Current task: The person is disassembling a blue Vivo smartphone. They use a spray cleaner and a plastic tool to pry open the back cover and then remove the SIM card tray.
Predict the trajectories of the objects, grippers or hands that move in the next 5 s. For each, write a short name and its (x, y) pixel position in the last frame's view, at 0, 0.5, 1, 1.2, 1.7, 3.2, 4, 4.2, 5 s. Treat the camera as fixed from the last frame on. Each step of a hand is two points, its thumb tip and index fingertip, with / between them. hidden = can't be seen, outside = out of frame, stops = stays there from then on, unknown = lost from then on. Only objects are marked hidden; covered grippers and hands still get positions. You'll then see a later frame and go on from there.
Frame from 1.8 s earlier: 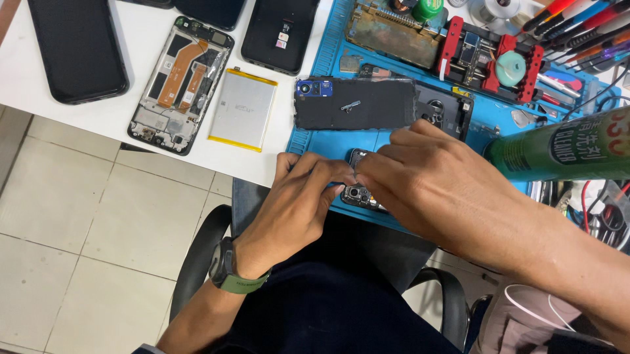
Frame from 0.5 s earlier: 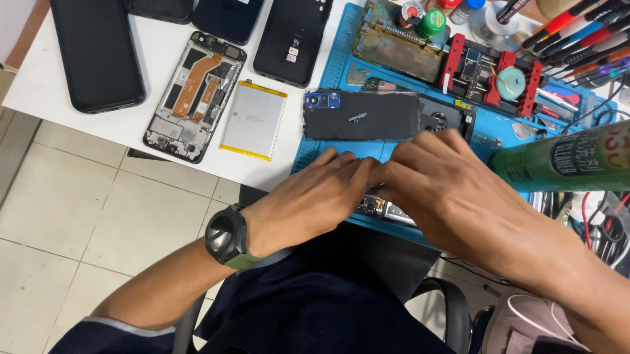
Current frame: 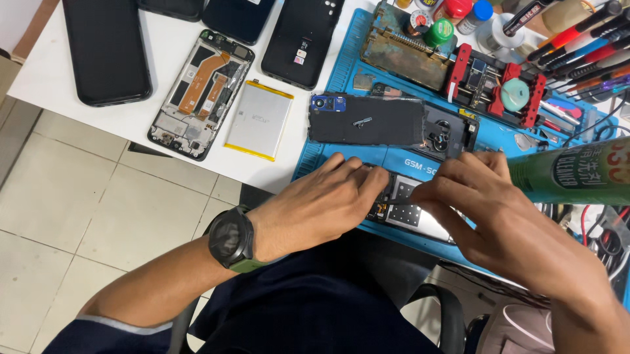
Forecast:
left hand: (337, 195)/(371, 195) (312, 148)/(357, 142) (322, 127)/(368, 122) (343, 158)/(363, 155) (341, 194)/(355, 190) (332, 122)/(356, 126) (355, 221)/(353, 213) (361, 222)/(357, 217) (328, 183)/(319, 179)
right hand: (423, 216)/(416, 211) (418, 216)/(411, 213) (388, 221)/(393, 210) (387, 229)/(387, 211) (384, 221)/(394, 210) (386, 239)/(374, 213) (385, 232)/(389, 219) (385, 233)/(394, 223) (392, 222)/(406, 236)

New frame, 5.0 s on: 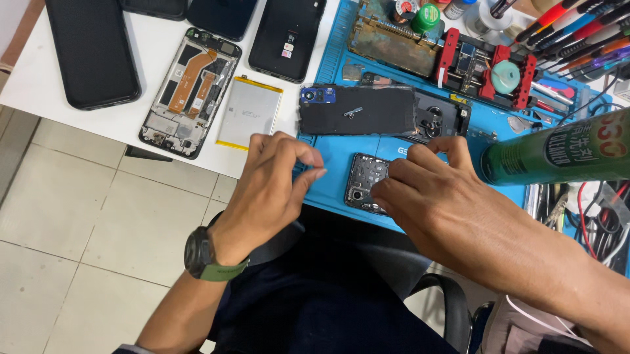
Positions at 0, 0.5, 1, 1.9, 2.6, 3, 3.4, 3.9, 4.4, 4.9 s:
thin dark precision screwdriver: hidden hidden hidden hidden hidden (456, 215) (485, 230) (476, 232) (478, 230) (486, 227)
left hand: (321, 173)/(310, 170) (322, 112)/(351, 109) (335, 164)/(337, 159) (349, 209)/(339, 204) (340, 200)/(352, 205) (319, 208)/(353, 207) (306, 217)/(347, 213) (323, 110)/(335, 106) (329, 117)/(359, 111) (443, 225)/(459, 232)
right hand: (385, 208)/(400, 222) (380, 206)/(391, 217) (379, 205)/(401, 219) (381, 213)/(345, 195) (366, 218)/(375, 205) (492, 232)/(479, 223) (511, 251)/(501, 238) (500, 255)/(496, 248) (488, 254)/(478, 228) (486, 248)/(500, 239)

